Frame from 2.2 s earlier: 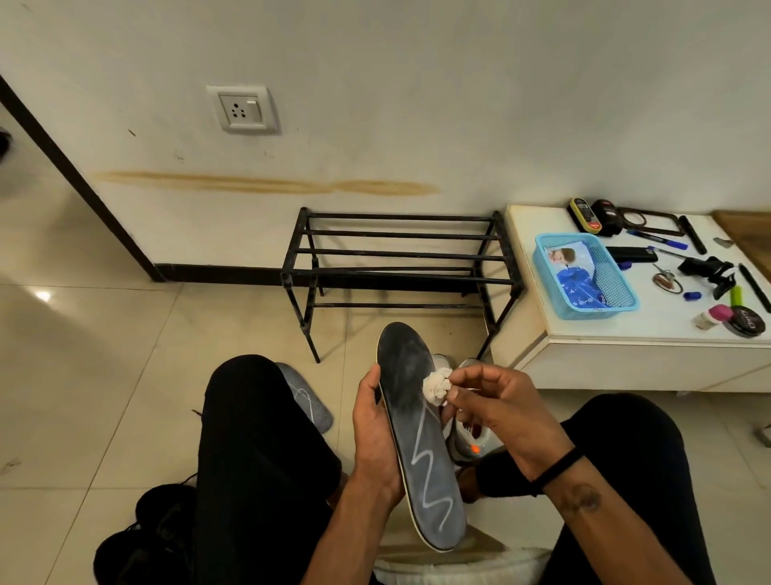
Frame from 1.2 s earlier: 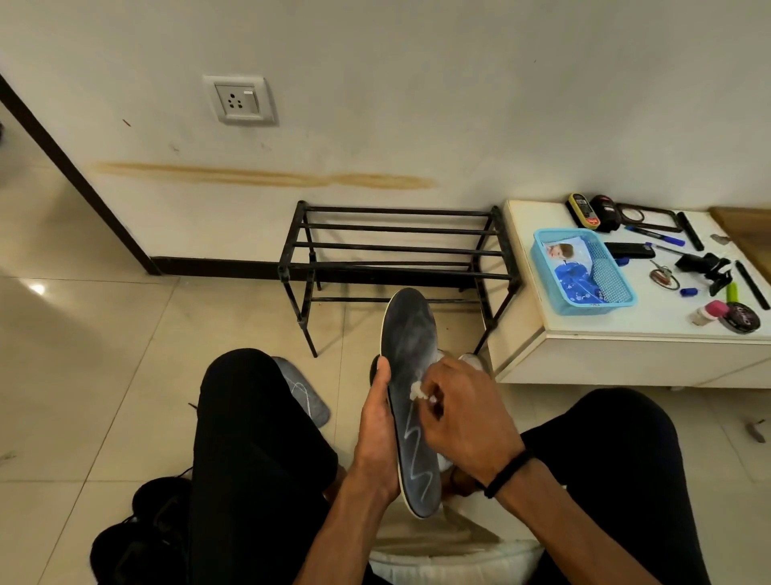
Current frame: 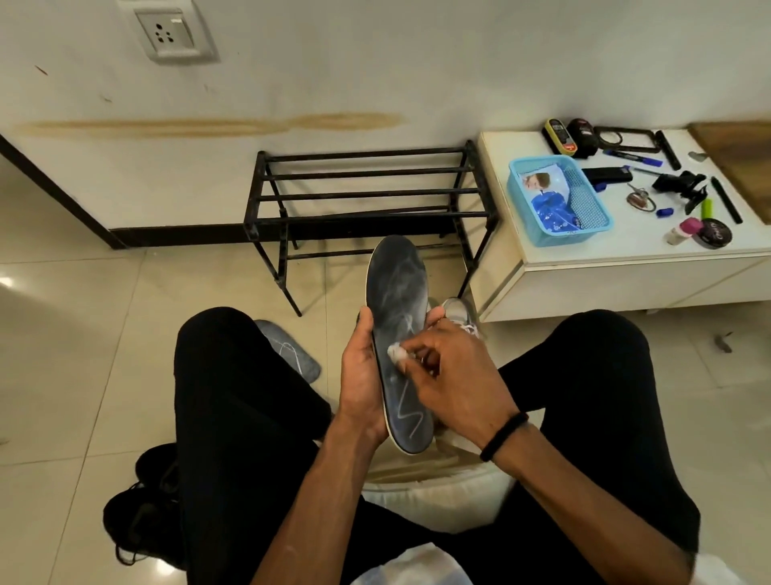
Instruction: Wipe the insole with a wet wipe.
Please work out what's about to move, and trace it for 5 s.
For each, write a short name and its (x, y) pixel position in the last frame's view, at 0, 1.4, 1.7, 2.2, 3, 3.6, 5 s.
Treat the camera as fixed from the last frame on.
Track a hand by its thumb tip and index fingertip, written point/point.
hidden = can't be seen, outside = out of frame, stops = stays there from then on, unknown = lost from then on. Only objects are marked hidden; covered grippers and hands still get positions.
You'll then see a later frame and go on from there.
dark grey insole: (400, 343) (410, 356) (401, 357) (410, 378) (410, 386) (412, 381) (406, 379)
crumpled white wet wipe: (398, 353) (420, 341) (416, 341) (419, 328) (405, 317) (416, 287) (376, 348)
left hand: (377, 310)/(424, 321) (378, 311)/(434, 321) (369, 311)/(425, 317) (393, 324)/(424, 331) (385, 317)/(427, 319) (384, 308)/(424, 313) (377, 314)/(430, 323)
right hand: (395, 354)/(398, 358) (416, 339)/(418, 339) (413, 344)/(414, 344) (418, 341)/(413, 328) (407, 319)/(404, 327) (419, 291)/(418, 290) (382, 352)/(375, 345)

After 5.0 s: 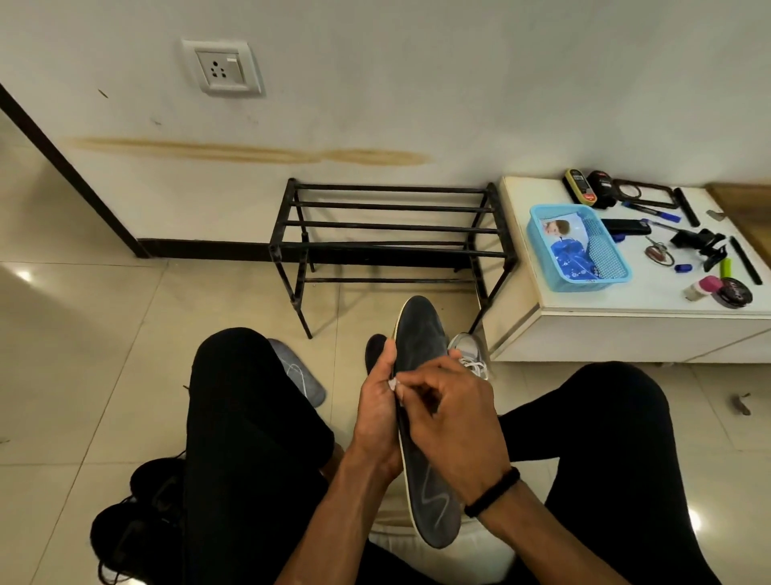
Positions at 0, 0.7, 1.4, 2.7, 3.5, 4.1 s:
dark grey insole: (419, 417) (412, 413) (415, 413) (413, 406) (392, 399) (396, 409)
crumpled white wet wipe: (394, 384) (385, 381) (411, 402) (408, 339) (390, 308) (389, 304)
left hand: (396, 349)/(446, 362) (385, 346)/(427, 350) (385, 346)/(433, 355) (376, 340)/(419, 343) (352, 340)/(400, 336) (361, 339)/(413, 346)
right hand: (399, 389)/(393, 381) (386, 383)/(385, 389) (418, 412)/(406, 410) (409, 340)/(409, 350) (397, 308)/(396, 311) (396, 305)/(392, 304)

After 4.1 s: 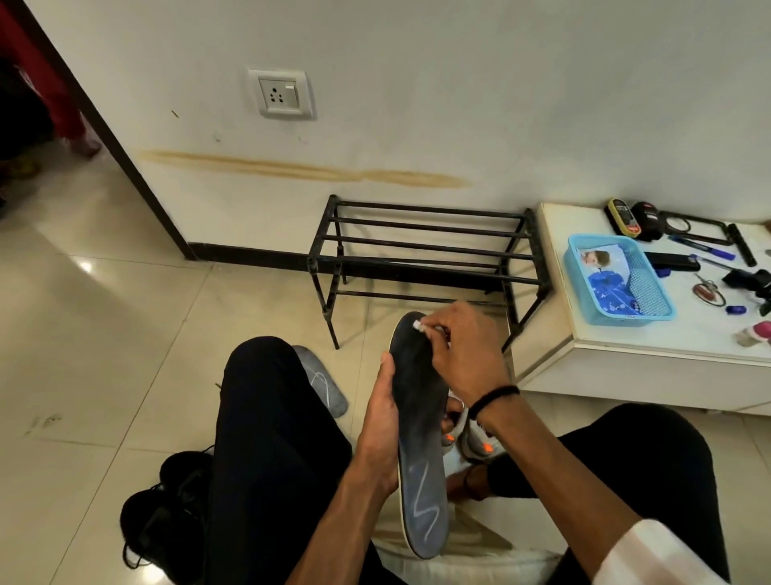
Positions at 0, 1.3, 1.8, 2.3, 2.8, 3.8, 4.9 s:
dark grey insole: (419, 432) (420, 374) (422, 369) (412, 369) (427, 369) (420, 374) (415, 360)
crumpled white wet wipe: (419, 326) (403, 387) (401, 390) (406, 407) (423, 396) (424, 417) (420, 448)
left hand: (389, 357)/(441, 370) (404, 374)/(446, 380) (402, 372)/(450, 378) (395, 365)/(455, 381) (401, 365)/(450, 382) (387, 365)/(434, 375) (390, 357)/(453, 371)
right hand: (426, 327)/(422, 325) (401, 383)/(401, 390) (399, 385)/(403, 394) (407, 410)/(408, 419) (430, 404)/(425, 406) (425, 420)/(436, 432) (424, 450)/(420, 449)

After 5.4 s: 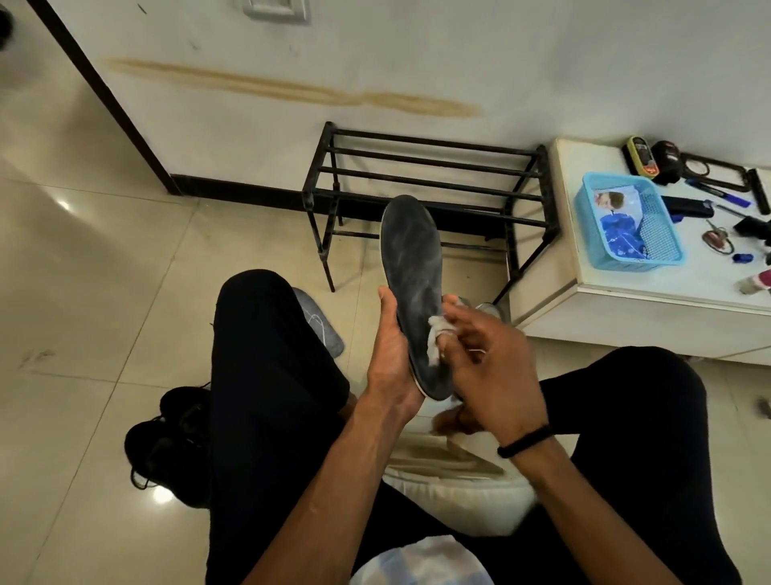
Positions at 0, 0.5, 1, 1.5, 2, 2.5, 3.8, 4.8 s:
dark grey insole: (416, 296) (422, 298) (433, 296) (442, 307) (444, 310) (437, 305) (416, 277) (425, 285)
crumpled white wet wipe: (437, 335) (432, 349) (433, 327) (436, 304) (418, 315) (411, 320) (433, 354) (442, 337)
left hand: (397, 286)/(460, 304) (395, 294)/(457, 312) (408, 297)/(461, 309) (418, 311)/(453, 316) (416, 315)/(457, 318) (411, 307)/(450, 311) (402, 287)/(454, 300) (397, 287)/(464, 307)
right hand: (445, 337)/(441, 312) (429, 361)/(428, 357) (446, 332)/(434, 337) (442, 307)/(437, 310) (425, 313)/(421, 311) (417, 324)/(412, 320) (437, 363)/(427, 355) (442, 344)/(445, 340)

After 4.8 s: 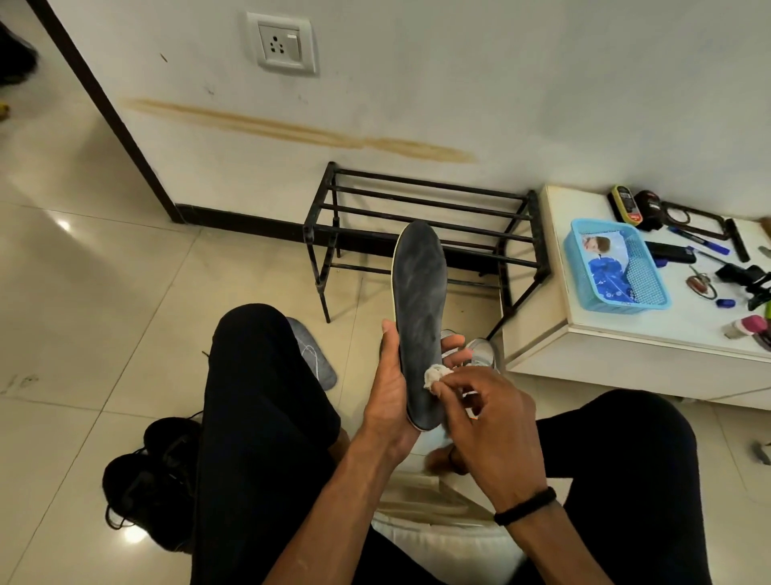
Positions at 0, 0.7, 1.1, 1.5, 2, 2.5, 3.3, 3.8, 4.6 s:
dark grey insole: (419, 323) (427, 336) (426, 339) (436, 344) (441, 337) (421, 336) (410, 330) stops
crumpled white wet wipe: (435, 376) (432, 360) (435, 347) (454, 336) (438, 357) (430, 413) (440, 391) (418, 421) (415, 425)
left hand: (392, 325)/(457, 346) (405, 345)/(443, 356) (402, 348)/(426, 350) (427, 336)/(449, 358) (413, 346)/(444, 356) (399, 335)/(451, 355) (390, 334)/(448, 349) (379, 332)/(433, 342) (389, 330)/(445, 344)
right hand: (435, 383)/(438, 379) (443, 375)/(433, 378) (446, 353)/(438, 355) (460, 337)/(454, 345) (441, 363)/(438, 364) (431, 418)/(430, 426) (438, 390)/(442, 399) (420, 429)/(417, 437) (415, 431)/(413, 430)

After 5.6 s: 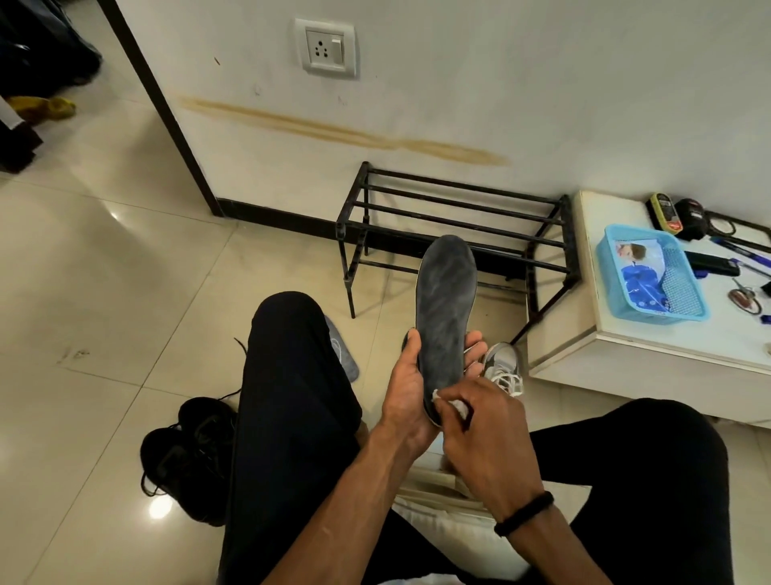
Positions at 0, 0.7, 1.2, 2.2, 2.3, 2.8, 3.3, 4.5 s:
dark grey insole: (443, 326) (453, 327) (492, 323) (682, 280) (672, 284) (666, 278) (679, 272) (719, 283)
crumpled white wet wipe: (438, 397) (437, 371) (479, 375) (665, 333) (670, 342) (673, 335) (699, 326) (711, 286)
left hand: (420, 332)/(469, 346) (431, 341)/(470, 346) (480, 325)/(511, 334) (659, 287)/(715, 304) (660, 268)/(714, 301) (649, 259)/(699, 288) (654, 262)/(723, 299) (682, 278)/(728, 301)
right hand: (439, 403)/(436, 405) (434, 372)/(434, 373) (479, 375)/(481, 382) (662, 332)/(664, 335) (668, 342)/(669, 344) (668, 331)/(669, 334) (671, 321)/(666, 322) (711, 279)/(719, 281)

